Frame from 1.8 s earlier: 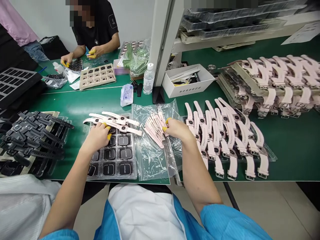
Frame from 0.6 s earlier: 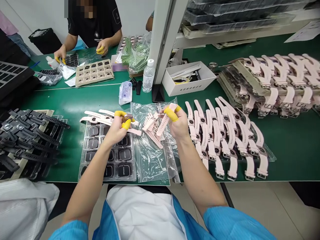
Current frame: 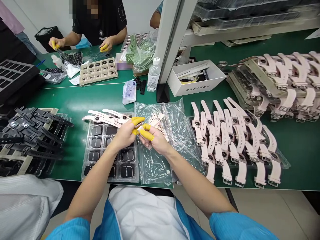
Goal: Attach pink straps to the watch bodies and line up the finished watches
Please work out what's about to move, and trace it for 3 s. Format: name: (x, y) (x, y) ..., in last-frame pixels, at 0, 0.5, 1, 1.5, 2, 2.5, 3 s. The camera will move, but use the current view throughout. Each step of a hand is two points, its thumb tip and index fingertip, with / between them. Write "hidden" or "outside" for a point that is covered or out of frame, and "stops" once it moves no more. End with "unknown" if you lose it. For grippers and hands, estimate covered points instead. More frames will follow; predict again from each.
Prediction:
square smartwatch body: (138, 125) (139, 125) (139, 127) (136, 124) (121, 114) (139, 125) (140, 127)
pink perforated strap: (146, 136) (146, 134) (149, 139) (150, 139) (133, 132) (140, 140) (141, 141)
left hand: (134, 130)/(146, 120) (135, 129)/(146, 121) (139, 131)/(145, 124) (141, 127)/(140, 123) (125, 115)/(125, 110) (136, 128)/(146, 120) (140, 130)/(146, 122)
right hand: (140, 130)/(140, 133) (142, 129)/(144, 132) (142, 127)/(145, 132) (144, 124)/(142, 129) (142, 126)/(145, 130) stops

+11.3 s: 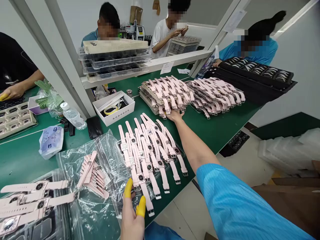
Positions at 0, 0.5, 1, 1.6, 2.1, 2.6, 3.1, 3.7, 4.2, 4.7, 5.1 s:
clear tray of pink watches: (150, 155) (154, 148) (157, 151) stops
square smartwatch body: outside outside outside outside outside outside (54, 197) (53, 203) (57, 202) (58, 200) (55, 204)
pink perforated strap: hidden hidden hidden hidden (96, 177) (82, 184) (71, 205) (72, 206) (70, 210) (72, 209) (72, 211)
left hand: (139, 195)/(128, 182) (150, 185)/(137, 169) (157, 222)/(151, 194) outside outside outside (62, 194)/(65, 179) (57, 206)/(67, 188) (60, 204)/(69, 186) (62, 203)/(71, 183) (59, 205)/(69, 187)
right hand: (163, 113)/(168, 110) (176, 122)/(175, 121) (171, 135)/(172, 131) (93, 166)/(90, 156) (94, 177)/(90, 177) (81, 165)/(85, 161) (61, 199)/(73, 194) (63, 207)/(69, 205) (59, 208)/(67, 206) (62, 200)/(73, 202) (60, 203)/(69, 202)

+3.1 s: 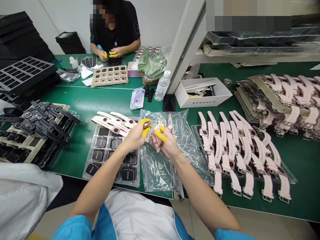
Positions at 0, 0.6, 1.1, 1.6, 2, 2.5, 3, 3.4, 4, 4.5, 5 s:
square smartwatch body: (147, 127) (149, 129) (150, 130) (150, 130) (150, 131) (117, 111) (151, 131) (151, 130) (152, 131) (150, 132) (150, 134)
pink perforated strap: (157, 138) (156, 139) (156, 140) (158, 141) (157, 141) (133, 126) (150, 145) (148, 144) (150, 145) (148, 147) (146, 147)
pink buckle strap: hidden hidden hidden hidden hidden (151, 139) (156, 137) (156, 137) (157, 137) (156, 138) (156, 139)
left hand: (149, 129)/(153, 121) (144, 134)/(158, 126) (146, 133)/(156, 127) (149, 134)/(155, 126) (149, 133)/(155, 127) (123, 110)/(121, 110) (146, 134)/(158, 126) (145, 134)/(157, 127) (151, 135)/(159, 126) (149, 135)/(156, 131) (148, 137)/(152, 133)
right hand: (156, 130)/(156, 133) (153, 135)/(150, 138) (153, 134)/(151, 137) (155, 131)/(155, 137) (154, 132)/(153, 136) (149, 135)/(149, 143) (151, 135)/(151, 139) (152, 133)/(153, 138) (155, 131)/(156, 136) (151, 133)/(154, 137) (150, 134)/(154, 137)

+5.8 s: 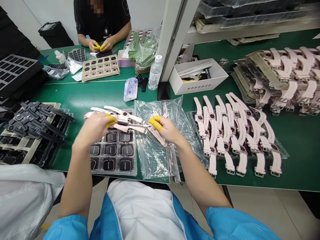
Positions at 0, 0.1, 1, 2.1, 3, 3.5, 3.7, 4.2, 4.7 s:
square smartwatch body: (120, 123) (108, 124) (96, 126) stops
pink perforated strap: (102, 120) (94, 122) hidden (88, 122) stops
pink buckle strap: (138, 125) (120, 128) (109, 128) stops
square smartwatch body: (125, 137) (125, 137) (125, 137) (125, 136) (144, 122) (143, 121) (142, 122) (140, 122) (113, 110)
pink perforated strap: hidden hidden hidden (157, 129) (149, 132) (149, 131) (149, 133) (150, 133) (131, 121)
left hand: (111, 122)/(115, 122) (99, 124)/(105, 124) (103, 123)/(106, 123) (122, 137)/(124, 140) (138, 126)/(149, 117) (141, 125)/(149, 117) (142, 126)/(148, 120) (143, 126)/(144, 118) (119, 106)/(113, 108)
right hand: (150, 122)/(150, 126) (150, 122)/(150, 121) (150, 125)/(150, 124) (152, 126)/(151, 123) (144, 127)/(144, 131) (147, 124)/(147, 127) (145, 124)/(147, 127) (146, 121)/(146, 127) (142, 126)/(142, 134)

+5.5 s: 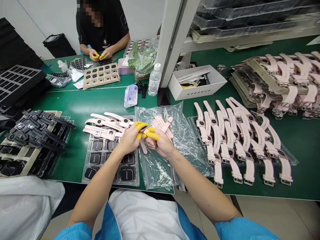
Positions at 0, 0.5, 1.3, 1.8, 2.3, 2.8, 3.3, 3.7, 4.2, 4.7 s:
square smartwatch body: (143, 129) (144, 132) (127, 134) (126, 144) (127, 145) (127, 145) hidden hidden hidden hidden
pink perforated strap: (143, 145) (144, 147) (112, 131) (112, 140) (114, 139) hidden hidden hidden hidden hidden
pink buckle strap: (149, 135) (150, 137) (139, 137) (139, 149) stops
square smartwatch body: (111, 145) (111, 145) (111, 145) (111, 145) (110, 156) (126, 126) (142, 131) (141, 131) stops
pink perforated strap: hidden hidden hidden hidden (165, 131) (154, 133) (153, 145) stops
left hand: (140, 132)/(150, 124) (144, 137)/(148, 128) (115, 133)/(119, 132) (112, 138)/(113, 138) (111, 148)/(111, 147) (128, 129)/(129, 123) (139, 134)/(149, 127) (141, 135)/(148, 127) (140, 136)/(146, 130) (144, 133)/(142, 130)
right hand: (146, 132)/(147, 136) (144, 133)/(149, 136) (144, 139)/(145, 144) (143, 144)/(142, 144) (166, 133)/(162, 130) (150, 130)/(150, 131) (145, 134)/(145, 137) stops

